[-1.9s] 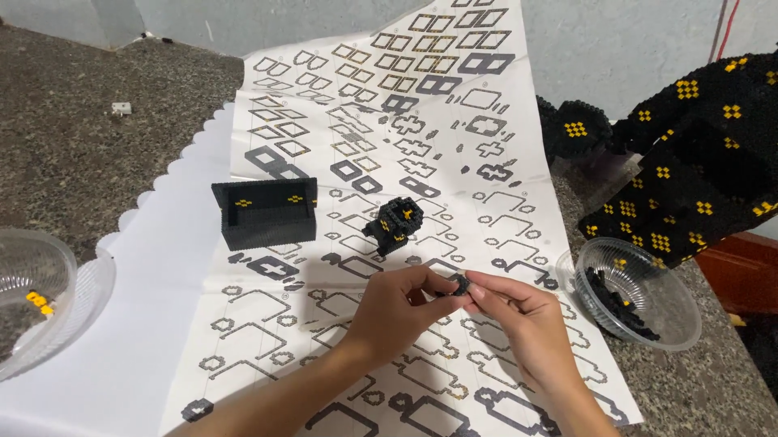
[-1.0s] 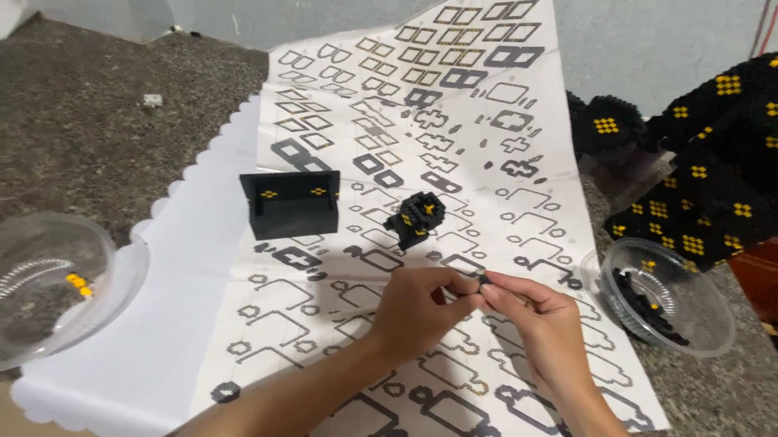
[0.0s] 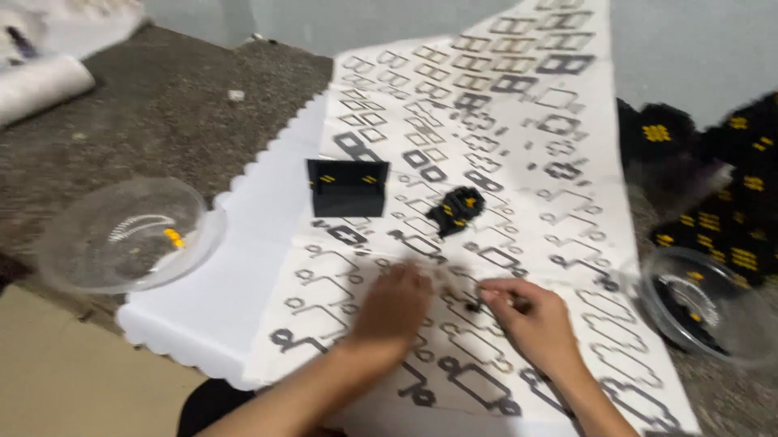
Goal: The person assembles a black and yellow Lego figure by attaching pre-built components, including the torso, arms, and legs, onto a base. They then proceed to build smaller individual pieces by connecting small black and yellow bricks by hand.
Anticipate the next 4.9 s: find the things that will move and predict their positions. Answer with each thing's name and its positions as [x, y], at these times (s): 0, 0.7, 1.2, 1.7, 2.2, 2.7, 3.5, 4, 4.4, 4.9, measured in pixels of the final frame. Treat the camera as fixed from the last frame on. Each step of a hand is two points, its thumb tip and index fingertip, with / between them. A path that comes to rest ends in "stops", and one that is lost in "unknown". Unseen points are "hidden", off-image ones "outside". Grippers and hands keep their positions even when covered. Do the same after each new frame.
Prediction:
small black brick assembly: [474, 305] [476, 304] [477, 302] [473, 304] [475, 307] [472, 305] [512, 268] stops
small white plastic hammer: [432, 274] [487, 276] [484, 283] [469, 284] [462, 301] [471, 288] hidden hidden [411, 279] [411, 279]
left hand: [405, 299]/[420, 281] [445, 296]/[470, 296] [461, 285]/[470, 286] [435, 310]/[462, 292] [428, 313]/[476, 285] [444, 306]/[456, 299] [511, 252]/[509, 254] [523, 276]/[520, 262] [518, 278]/[515, 262] [512, 279]/[513, 268]
right hand: [483, 296]/[479, 288] [476, 318]/[486, 267] [478, 319]/[484, 263] [479, 319]/[482, 267] [472, 319]/[479, 268] [472, 320]/[477, 271] [512, 286]/[532, 235] [504, 292]/[517, 249] [508, 297]/[515, 251] [509, 296]/[517, 250]

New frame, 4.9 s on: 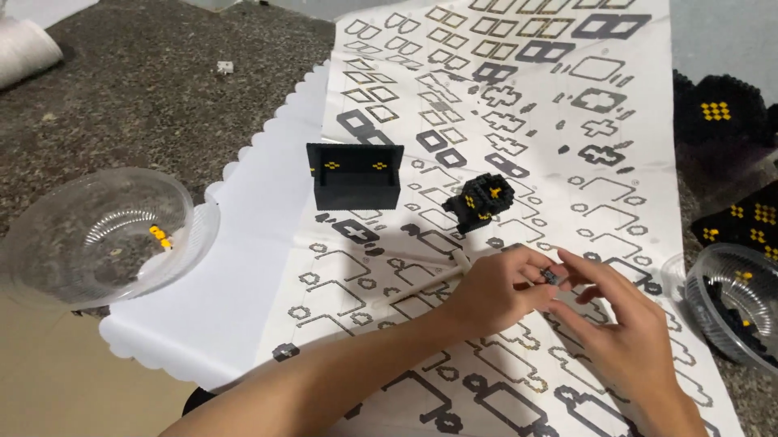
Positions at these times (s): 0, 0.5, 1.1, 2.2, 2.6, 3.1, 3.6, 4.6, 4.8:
tiny black brick: hidden hidden hidden hidden hidden hidden hidden [761, 287] [724, 266]
left hand: [558, 289]/[555, 272] [559, 289]/[550, 294] [570, 297]/[561, 292] [566, 294]/[558, 290] [562, 293]/[557, 294] [566, 291]/[564, 293] [566, 293]/[565, 294] [564, 296]/[558, 295] [558, 299]/[559, 288]
right hand: [549, 306]/[562, 253] [577, 298]/[594, 248] [741, 310]/[739, 286] [749, 311]/[748, 284] [755, 311]/[728, 286] [759, 315]/[734, 290] [748, 316]/[722, 290] outside/[753, 276] [733, 274]/[725, 249]

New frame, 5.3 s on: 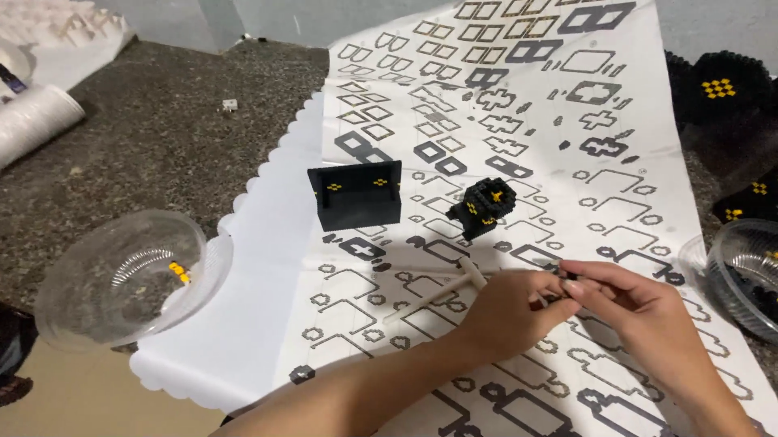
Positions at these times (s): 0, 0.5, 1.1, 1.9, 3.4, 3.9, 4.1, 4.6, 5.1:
small black brick assembly: [560, 280] [562, 282] [568, 307] [572, 291] stops
left hand: [575, 303]/[575, 305] [577, 305]/[564, 286] [583, 295]/[590, 297] [570, 276]/[567, 285] [563, 272]/[572, 278] [563, 272]/[567, 282] [561, 271]/[566, 284] [559, 276]/[565, 276] [560, 277]/[559, 277]
right hand: [572, 288]/[561, 268] [581, 292]/[577, 263] [582, 306]/[670, 205] [572, 306]/[587, 239] [572, 293]/[560, 286] [570, 293]/[557, 286] [571, 293]/[560, 285] [571, 295]/[561, 285] [576, 289]/[560, 285]

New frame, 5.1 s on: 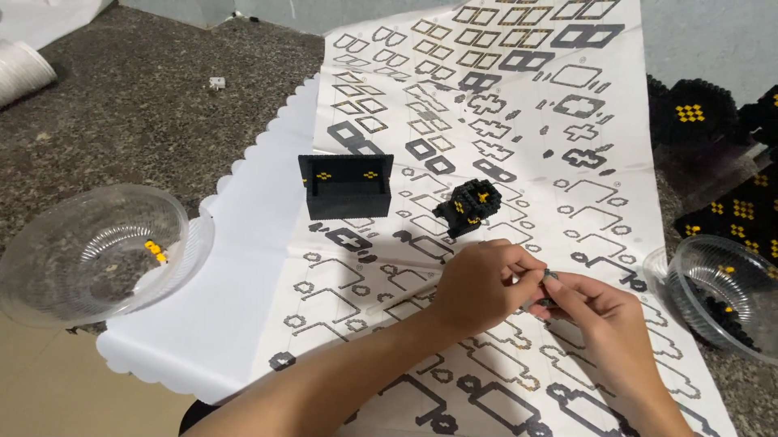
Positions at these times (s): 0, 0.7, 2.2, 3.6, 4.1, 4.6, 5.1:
small black brick assembly: [548, 284] [553, 286] [514, 300] [498, 312] [500, 312] [500, 313] [492, 313]
small white plastic hammer: [408, 294] [408, 294] [408, 294] [408, 294] [408, 294] [408, 294] [444, 288]
left hand: [537, 273]/[535, 273] [548, 274]/[544, 271] [400, 291]/[399, 275] [371, 279]/[374, 274] [373, 282]/[375, 275] [373, 282]/[376, 275] [408, 311]/[406, 287]
right hand: [550, 286]/[535, 282] [548, 283]/[531, 282] [525, 302]/[507, 292] [512, 308]/[499, 292] [512, 308]/[500, 294] [512, 307]/[499, 294] [503, 320]/[495, 298]

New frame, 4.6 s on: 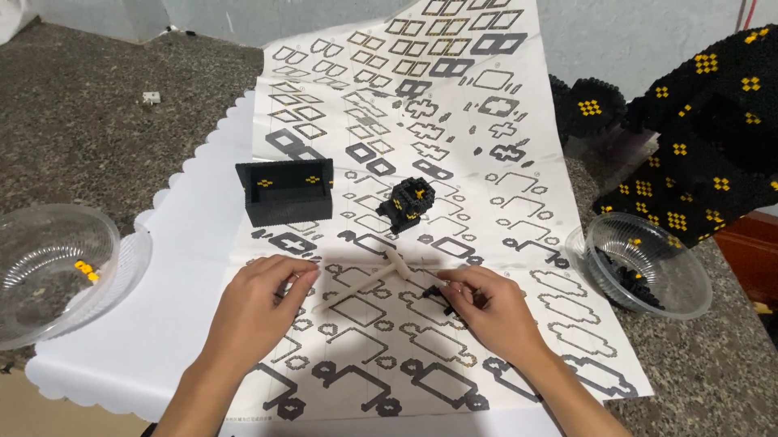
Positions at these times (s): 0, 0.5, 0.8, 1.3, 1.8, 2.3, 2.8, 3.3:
small white plastic hammer: [370, 279] [380, 275] [380, 272] [404, 289] [405, 283] [396, 292] [403, 290] [392, 291]
left hand: [313, 276]/[317, 271] [348, 301]/[348, 280] [344, 296]/[353, 306] [376, 297]/[372, 319] [370, 341]/[386, 292] [371, 344]/[383, 312] [377, 332]/[387, 303] [377, 331]/[387, 309]
right hand: [446, 288]/[435, 278] [437, 300]/[431, 281] [433, 318]/[426, 283] stops

